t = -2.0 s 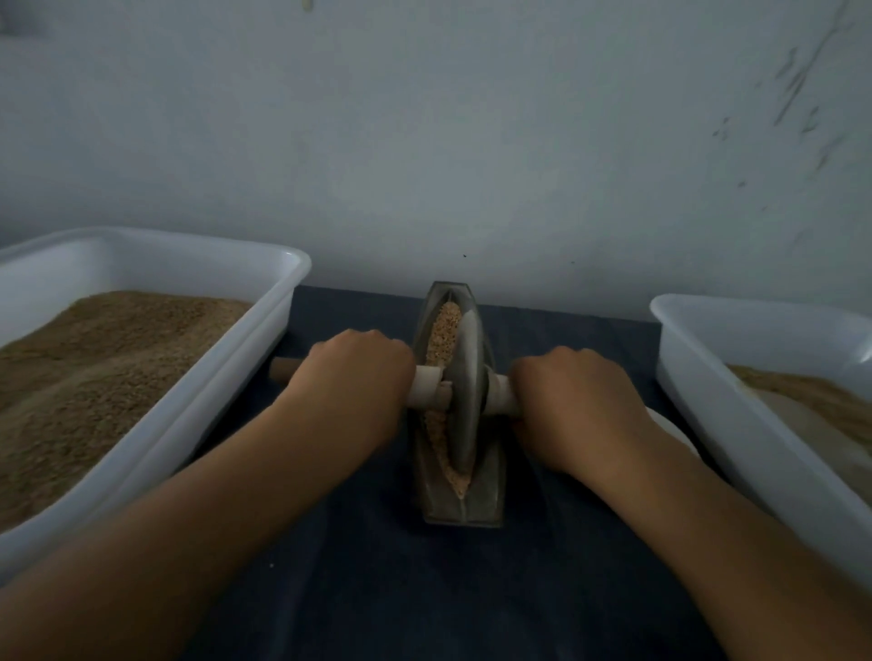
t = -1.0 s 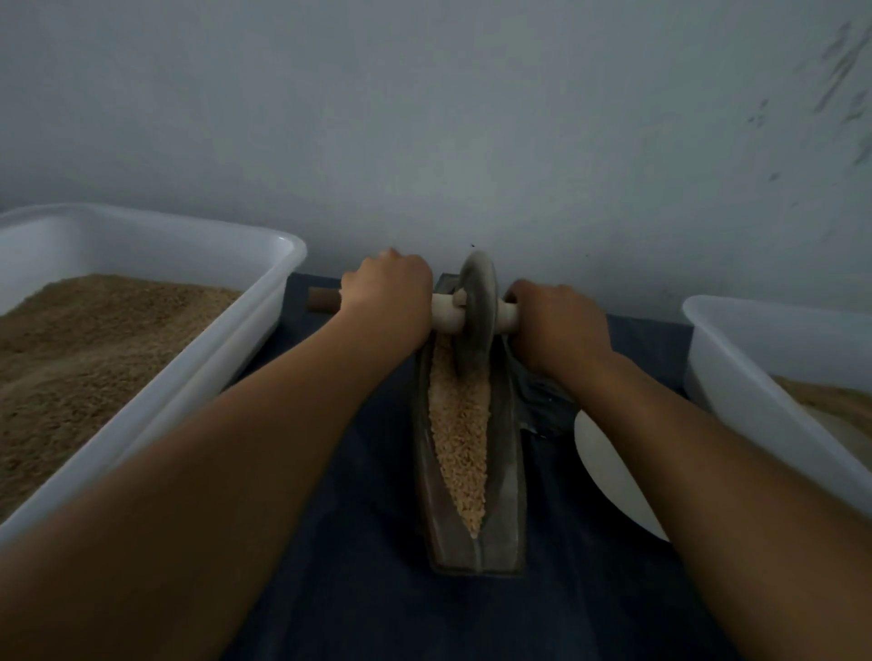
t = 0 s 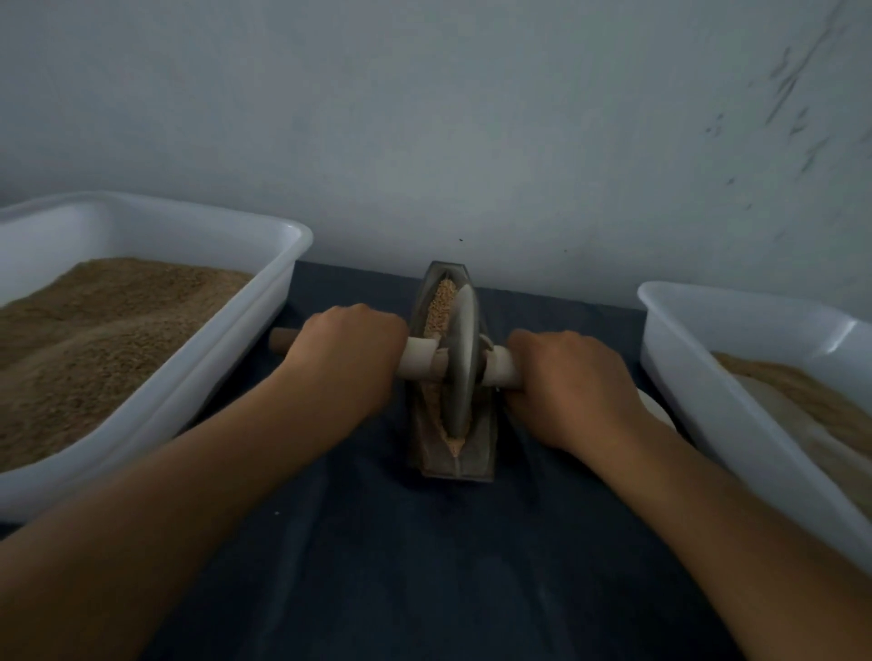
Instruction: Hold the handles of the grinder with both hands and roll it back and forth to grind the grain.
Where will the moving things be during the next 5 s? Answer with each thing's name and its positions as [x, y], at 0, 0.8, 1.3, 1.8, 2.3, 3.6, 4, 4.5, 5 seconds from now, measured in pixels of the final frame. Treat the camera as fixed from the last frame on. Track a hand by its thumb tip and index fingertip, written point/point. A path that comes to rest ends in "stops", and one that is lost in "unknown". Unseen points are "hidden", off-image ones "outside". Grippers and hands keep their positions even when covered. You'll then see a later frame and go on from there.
metal grinding wheel with wooden handles: [462, 361] [457, 311] [453, 308] [463, 360] [457, 337] [463, 360] [460, 328] [460, 304] [459, 332]
left hand: [384, 375]/[386, 347] [397, 319]/[396, 301] [390, 313]/[391, 297] [390, 361]/[397, 332] [386, 337]/[392, 317] [390, 362]/[395, 335] [391, 330]/[392, 311] [397, 305]/[396, 288] [397, 339]/[401, 313]
right hand: [500, 379]/[519, 364] [494, 324]/[492, 305] [496, 318]/[500, 309] [506, 381]/[521, 364] [497, 354]/[508, 337] [503, 382]/[522, 365] [496, 351]/[501, 339] [495, 342]/[502, 333] [494, 353]/[499, 337]

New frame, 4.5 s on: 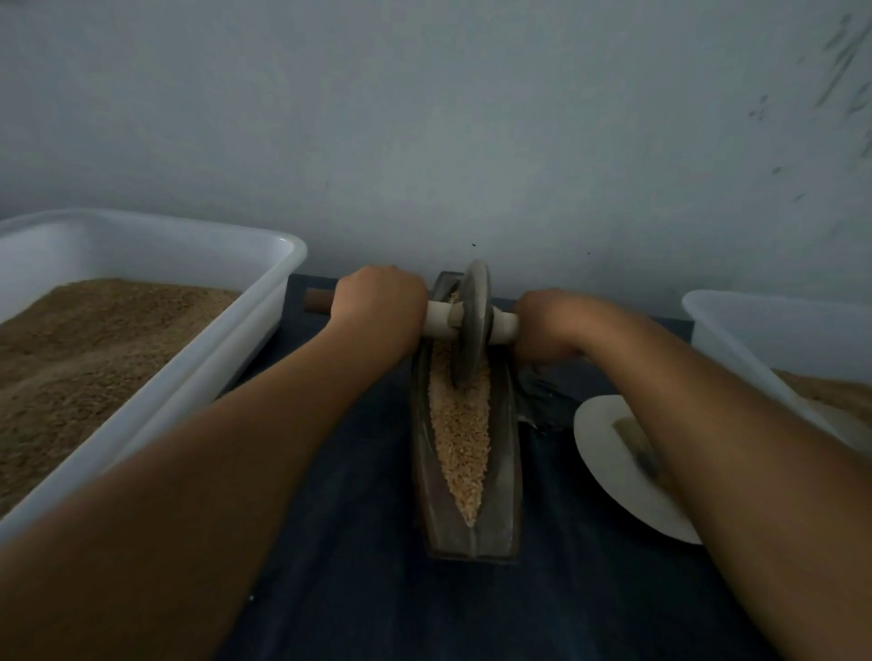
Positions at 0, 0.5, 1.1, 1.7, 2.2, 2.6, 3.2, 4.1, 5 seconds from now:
metal grinding wheel with wooden handles: [473, 322] [472, 358] [476, 376] [475, 321] [468, 352] [462, 389] [471, 326] [469, 386] [467, 322]
left hand: [401, 325]/[400, 306] [400, 367]/[404, 338] [398, 392]/[397, 351] [395, 339]/[402, 306] [397, 378]/[390, 346] [389, 424]/[380, 380] [400, 335]/[398, 314] [389, 408]/[381, 364] [405, 335]/[401, 300]
right hand: [515, 364]/[522, 353] [514, 381]/[518, 361] [516, 396]/[519, 363] [503, 348]/[500, 326] [519, 376]/[519, 354] [536, 397]/[539, 389] [506, 353]/[516, 337] [519, 408]/[502, 362] [503, 343]/[496, 319]

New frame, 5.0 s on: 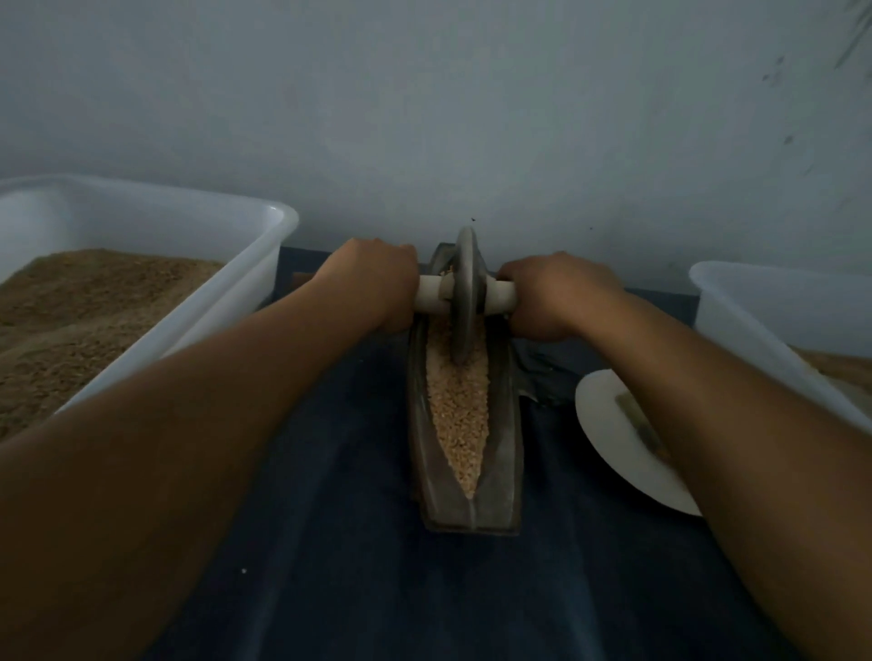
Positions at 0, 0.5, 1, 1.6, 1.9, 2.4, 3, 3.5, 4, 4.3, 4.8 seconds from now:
metal grinding wheel with wooden handles: [466, 294] [475, 332] [474, 354] [474, 296] [475, 312] [474, 357] [472, 315] [473, 312] [478, 356] [472, 341] [474, 302]
left hand: [402, 307]/[397, 271] [394, 347]/[391, 304] [391, 359]/[387, 317] [395, 303]/[394, 263] [393, 318]/[390, 278] [381, 373]/[384, 338] [396, 320]/[393, 283] [395, 323]/[394, 287] [391, 387]/[396, 328] [391, 370]/[398, 313] [400, 303]/[408, 265]
right hand: [503, 315]/[496, 291] [512, 360]/[522, 341] [527, 383]/[538, 363] [508, 318]/[515, 301] [516, 334]/[519, 320] [531, 383]/[541, 367] [515, 340]/[520, 321] [516, 337]/[523, 323] [525, 385]/[537, 368] [516, 366]/[527, 344] [516, 328]/[527, 321]

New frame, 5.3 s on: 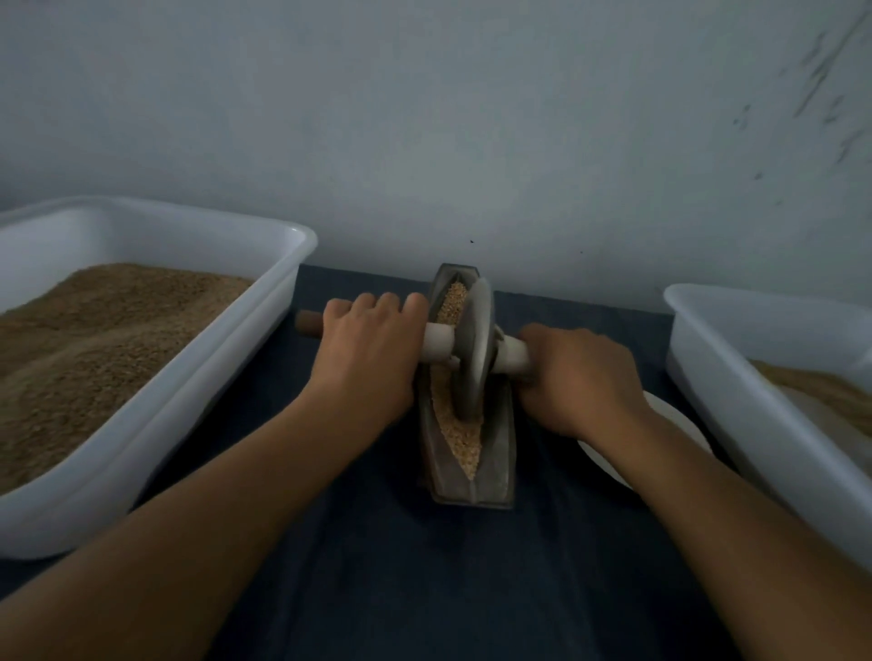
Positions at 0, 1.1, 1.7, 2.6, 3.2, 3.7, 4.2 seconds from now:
metal grinding wheel with wooden handles: [474, 349] [469, 317] [470, 329] [475, 349] [469, 320] [479, 357] [469, 344]
left hand: [409, 370]/[414, 323] [409, 324]/[411, 296] [410, 334]/[413, 300] [404, 362]/[413, 322] [408, 324]/[408, 298] [411, 375]/[419, 325] [394, 365]/[405, 327]
right hand: [512, 377]/[527, 362] [511, 337]/[514, 329] [509, 344]/[519, 338] [517, 365]/[534, 358] [503, 334]/[507, 321] [520, 380]/[523, 360] [513, 359]/[516, 340]

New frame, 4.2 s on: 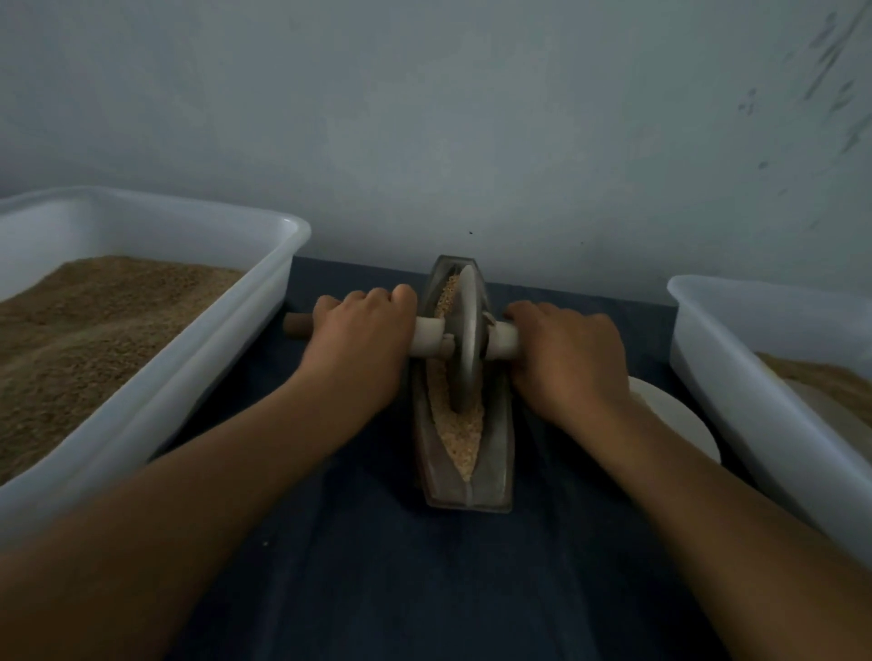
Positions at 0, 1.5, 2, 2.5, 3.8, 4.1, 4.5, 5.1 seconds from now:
metal grinding wheel with wooden handles: [467, 338] [469, 347] [470, 306] [468, 323] [472, 309] [470, 301] [466, 323] [472, 354]
left hand: [390, 360]/[401, 321] [392, 365]/[403, 321] [404, 311]/[410, 279] [398, 333]/[406, 298] [408, 305]/[413, 283] [403, 305]/[411, 282] [402, 346]/[407, 309] [409, 376]/[405, 336]
right hand: [512, 353]/[515, 334] [520, 370]/[529, 356] [505, 321]/[507, 308] [510, 340]/[513, 327] [501, 323]/[507, 293] [500, 318]/[501, 293] [508, 338]/[517, 326] [523, 377]/[533, 364]

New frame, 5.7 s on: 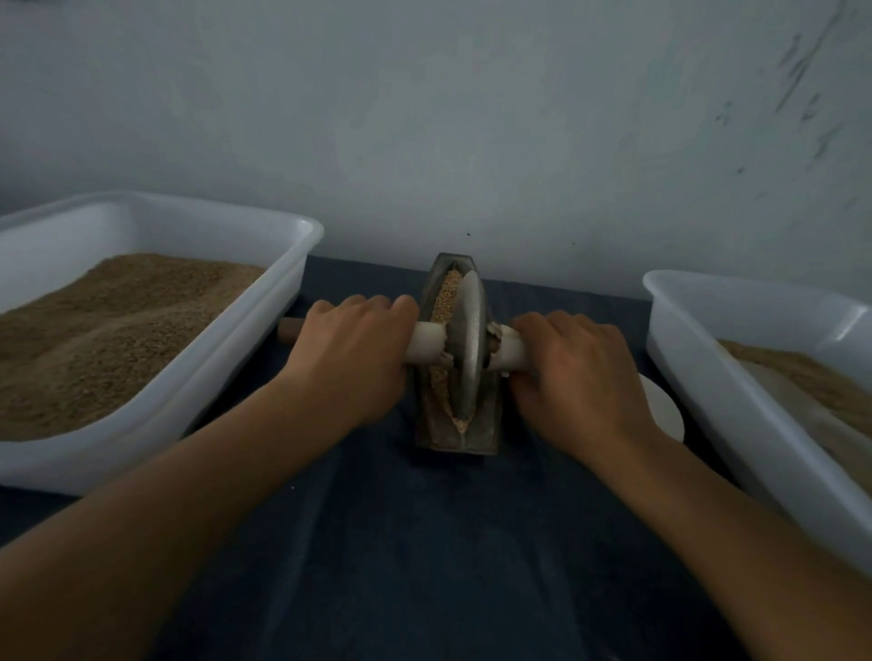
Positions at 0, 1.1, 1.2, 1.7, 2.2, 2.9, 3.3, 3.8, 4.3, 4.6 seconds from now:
metal grinding wheel with wooden handles: [467, 345] [460, 296] [459, 297] [470, 334] [463, 323] [458, 306] [463, 330] [470, 323] [465, 298] [459, 297]
left hand: [410, 356]/[405, 329] [405, 308]/[405, 272] [404, 312]/[405, 276] [403, 349]/[409, 308] [403, 337]/[405, 302] [405, 341]/[403, 302] [401, 362]/[404, 317] [404, 333]/[405, 303] [407, 300]/[412, 277] [405, 298]/[410, 279]
right hand: [523, 368]/[523, 341] [498, 308]/[507, 301] [501, 308]/[509, 302] [508, 355]/[525, 343] [505, 338]/[514, 324] [503, 318]/[515, 316] [507, 349]/[518, 335] [502, 336]/[503, 320] [500, 319]/[508, 308] [504, 315]/[510, 309]

